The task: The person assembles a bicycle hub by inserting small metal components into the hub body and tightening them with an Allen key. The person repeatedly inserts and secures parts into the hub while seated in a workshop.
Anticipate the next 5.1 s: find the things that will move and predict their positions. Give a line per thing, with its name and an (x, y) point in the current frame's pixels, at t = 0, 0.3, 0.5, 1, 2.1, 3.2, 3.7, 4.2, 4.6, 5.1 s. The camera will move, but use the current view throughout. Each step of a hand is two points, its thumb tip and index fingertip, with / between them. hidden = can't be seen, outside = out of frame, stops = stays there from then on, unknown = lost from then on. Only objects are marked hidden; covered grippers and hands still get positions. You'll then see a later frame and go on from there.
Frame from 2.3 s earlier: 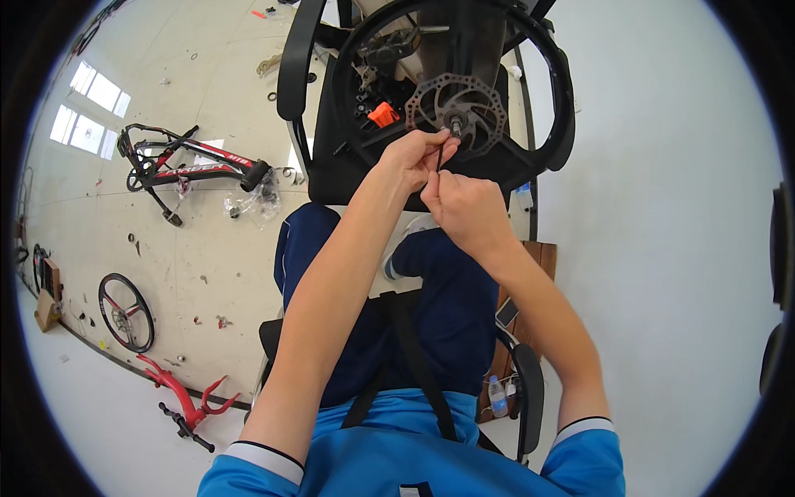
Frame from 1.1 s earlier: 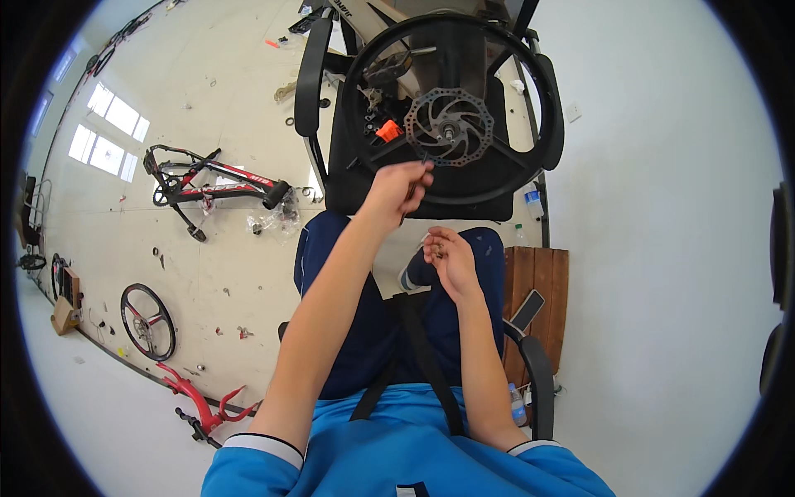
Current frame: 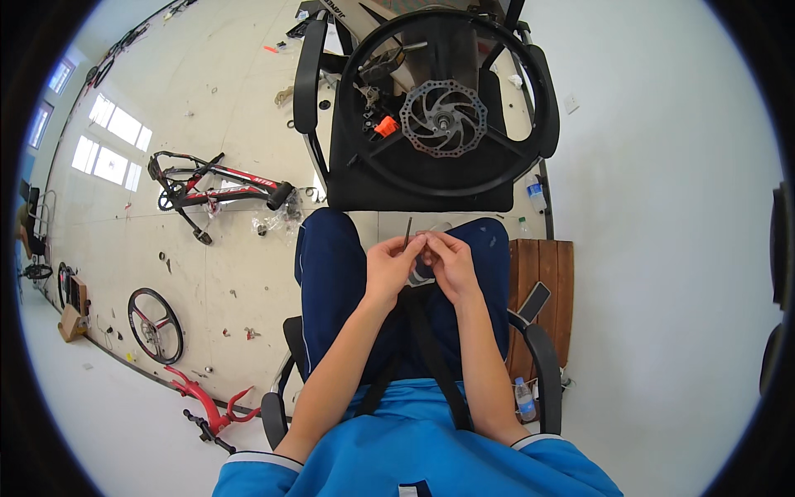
black Allen key: (407, 234) (404, 239) (414, 243) (435, 239) (448, 170) (451, 147) (451, 153) (450, 155) (455, 153) (455, 150)
small metal rotor bolt: (426, 237) (423, 240) (438, 236) (444, 228) (464, 145) (457, 129) hidden hidden hidden (455, 134)
left hand: (422, 236)/(425, 243) (416, 238)/(424, 252) (419, 235)/(434, 244) (433, 246)/(445, 260) (435, 194)/(438, 202) (451, 168)/(445, 185) (454, 179)/(445, 180) (447, 169)/(453, 185) (463, 161)/(450, 163) (455, 158)/(463, 165)
right hand: (430, 238)/(419, 236) (427, 246)/(421, 236) (444, 237)/(437, 235) (449, 227)/(443, 226) (471, 141)/(467, 144) (463, 128)/(460, 131) (458, 135)/(453, 143) stops

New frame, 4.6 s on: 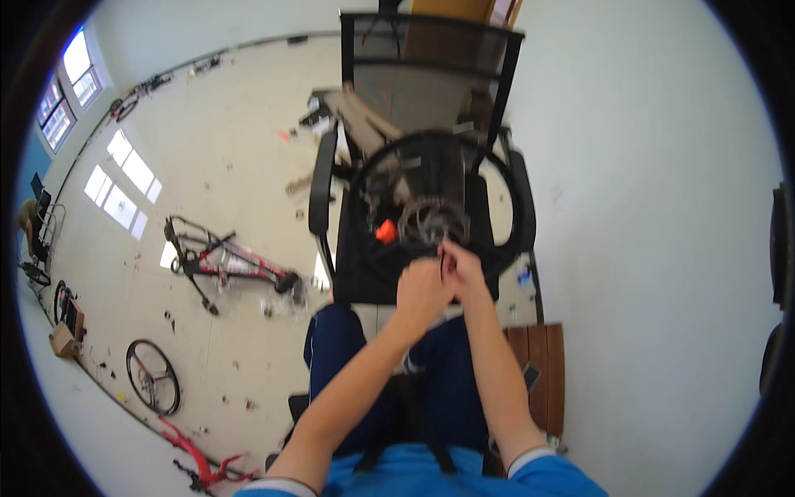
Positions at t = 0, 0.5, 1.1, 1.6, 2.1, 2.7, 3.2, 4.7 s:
black Allen key: (442, 260) (443, 257) (452, 290) (449, 273) (446, 265) (450, 262) (455, 253) (459, 264)
left hand: (448, 268)/(437, 270) (442, 266)/(449, 271) (446, 268)/(450, 278) (447, 252)/(454, 261) (444, 239)/(448, 242) (446, 236)/(451, 241) (445, 235)/(451, 238) (446, 242)/(458, 242)
right hand: (446, 240)/(444, 245) (447, 240)/(440, 250) (458, 295)/(458, 296) (452, 288)/(458, 291) (445, 285)/(444, 296) (447, 280)/(458, 285) (459, 267)/(469, 273) (456, 249)/(451, 261)

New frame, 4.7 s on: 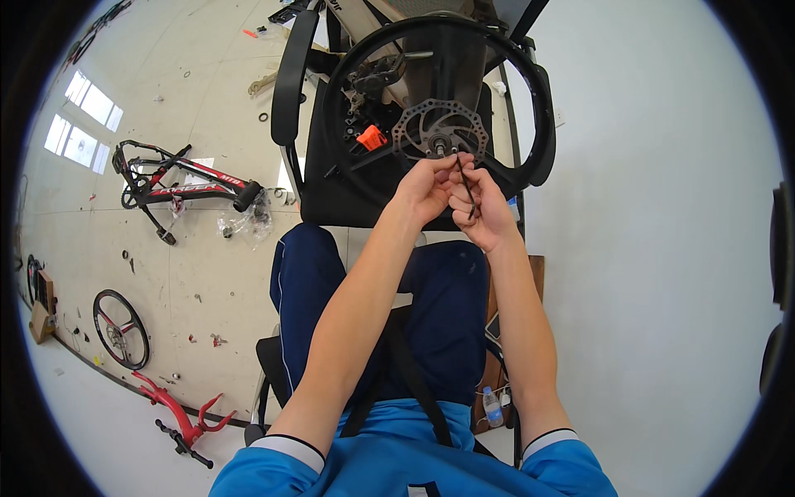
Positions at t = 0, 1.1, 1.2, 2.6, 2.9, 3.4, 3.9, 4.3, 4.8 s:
black Allen key: (466, 185) (462, 187) (460, 187) (461, 182) (459, 183) (458, 183) (463, 191) (461, 218) (417, 265)
left hand: (450, 155)/(465, 158) (461, 150)/(456, 156) (459, 150)/(455, 156) (450, 154)/(465, 153) (452, 158)/(468, 157) (452, 159)/(465, 159) (458, 156)/(464, 159) (464, 180)/(471, 182) (421, 268)/(426, 266)
right hand: (466, 168)/(461, 182) (465, 205)/(470, 220) (463, 205)/(469, 220) (472, 197)/(463, 212) (464, 205)/(455, 220) (455, 206)/(458, 222) (476, 199)/(458, 218) (470, 228)/(458, 236) (431, 259)/(427, 253)

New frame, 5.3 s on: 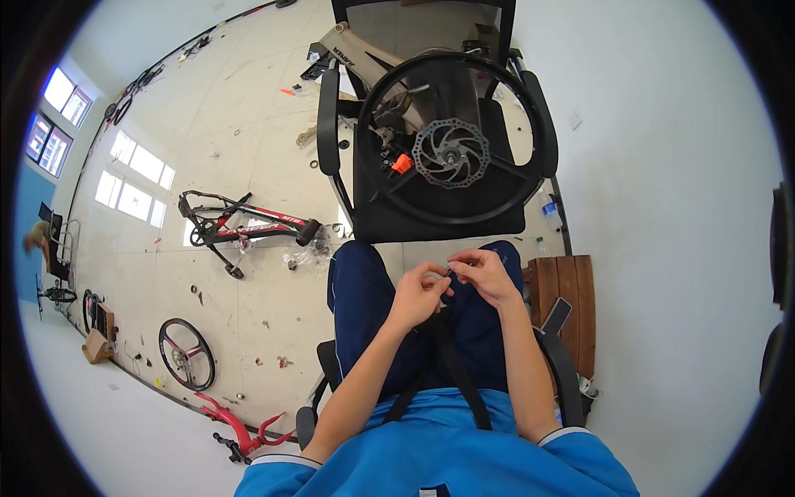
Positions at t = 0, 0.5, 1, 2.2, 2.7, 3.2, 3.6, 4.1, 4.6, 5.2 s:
black Allen key: (437, 281) (436, 281) (421, 253) hidden hidden hidden hidden hidden hidden (418, 184)
small metal rotor bolt: (450, 268) (445, 272) (422, 243) hidden (433, 157) (435, 156) (437, 156) hidden hidden (438, 159)
left hand: (447, 281)/(445, 278) (440, 285)/(438, 283) (421, 256)/(419, 261) (427, 171)/(420, 174) (426, 165)/(419, 171) (428, 163)/(422, 169) (432, 157)/(427, 154) (432, 159)/(428, 156) (431, 159)/(427, 157) (429, 159)/(431, 166)
right hand: (454, 265)/(449, 260) (446, 271)/(444, 275) (427, 234)/(415, 241) (434, 157)/(424, 164) (431, 189)/(416, 194) (414, 191)/(409, 210) (411, 195)/(408, 205) (414, 188)/(410, 201) (416, 185)/(404, 199) (425, 177)/(421, 199)

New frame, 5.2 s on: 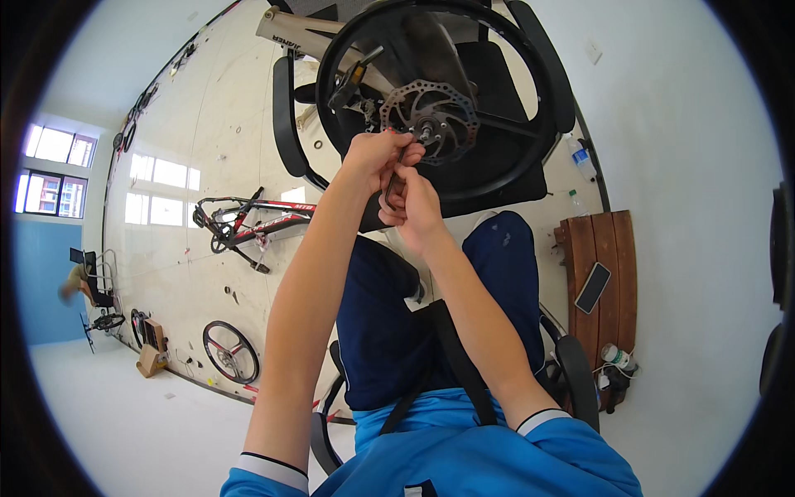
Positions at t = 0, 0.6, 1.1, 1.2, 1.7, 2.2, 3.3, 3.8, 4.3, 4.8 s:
black Allen key: (396, 168) (403, 154) (401, 183) (407, 157) (408, 172) (412, 162) (410, 168) (420, 156) (431, 147) (421, 163)
left hand: (407, 133)/(413, 140) (404, 129)/(412, 141) (412, 135)/(418, 144) (407, 131)/(418, 141) (413, 132)/(414, 138) (412, 132)/(419, 136) (414, 127)/(417, 142) (423, 128)/(420, 135) stops
right hand: (399, 160)/(398, 189) (399, 159)/(403, 182) (401, 157)/(412, 181) (405, 154)/(417, 179) (405, 150)/(417, 173) (413, 149)/(413, 169) (411, 146)/(395, 166) (421, 175)/(425, 167) (441, 161)/(438, 167) (419, 163)/(408, 175)

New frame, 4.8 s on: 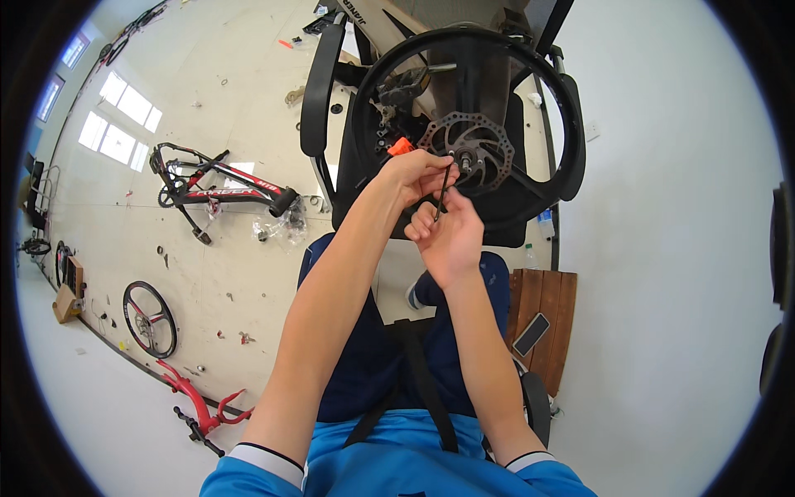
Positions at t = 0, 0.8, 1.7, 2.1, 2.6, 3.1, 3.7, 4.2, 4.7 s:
black Allen key: (443, 188) (452, 185) (448, 178) (450, 180) (449, 178) (446, 185) (437, 210) (412, 331) (426, 366)
left hand: (449, 160)/(449, 163) (458, 160)/(455, 162) (454, 155)/(451, 154) (458, 156)/(453, 157) (450, 158)/(456, 158) (455, 160)/(457, 165) (451, 190)/(456, 195) (411, 333)/(414, 331) (421, 381)/(422, 372)
right hand: (452, 189)/(437, 196) (430, 226)/(448, 225) (441, 204)/(447, 195) (440, 204)/(454, 192) (438, 202)/(453, 219) (472, 233)/(464, 234) (464, 268)/(465, 278) (434, 317)/(432, 307) (446, 349)/(447, 340)

